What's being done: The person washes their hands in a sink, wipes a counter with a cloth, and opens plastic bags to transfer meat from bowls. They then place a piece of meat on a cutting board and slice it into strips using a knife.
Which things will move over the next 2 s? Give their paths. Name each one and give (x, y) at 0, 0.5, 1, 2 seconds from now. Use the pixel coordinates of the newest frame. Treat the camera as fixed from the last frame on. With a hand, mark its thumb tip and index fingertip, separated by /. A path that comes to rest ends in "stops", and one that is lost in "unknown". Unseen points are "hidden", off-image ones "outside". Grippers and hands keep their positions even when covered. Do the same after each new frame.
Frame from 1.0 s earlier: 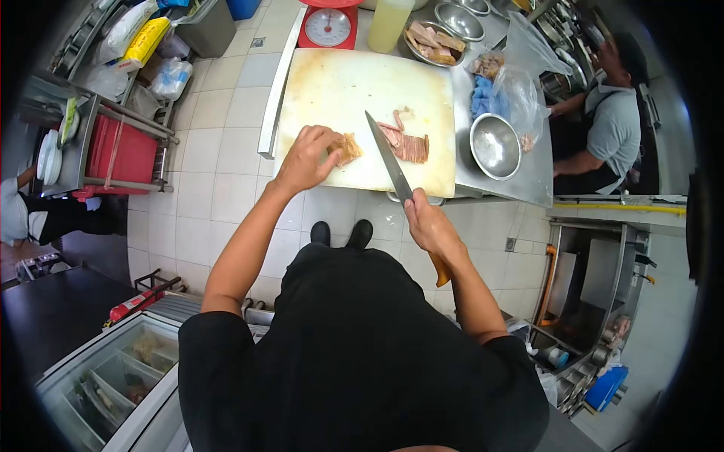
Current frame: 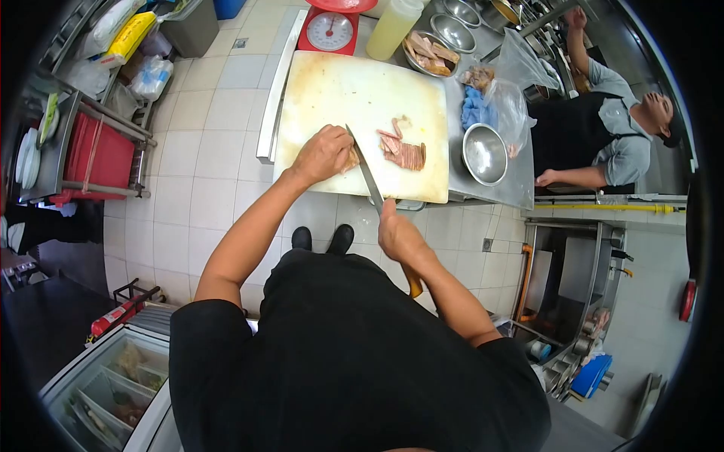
large knife with orange handle: (379, 205) (390, 215) (394, 207) (402, 204)
left hand: (346, 148)/(349, 145) (345, 147)/(348, 143) (339, 151)/(342, 147) (337, 170)/(349, 163)
right hand: (389, 222)/(391, 215) (398, 225)/(399, 221) (403, 217)/(408, 216) (405, 216)/(409, 217)

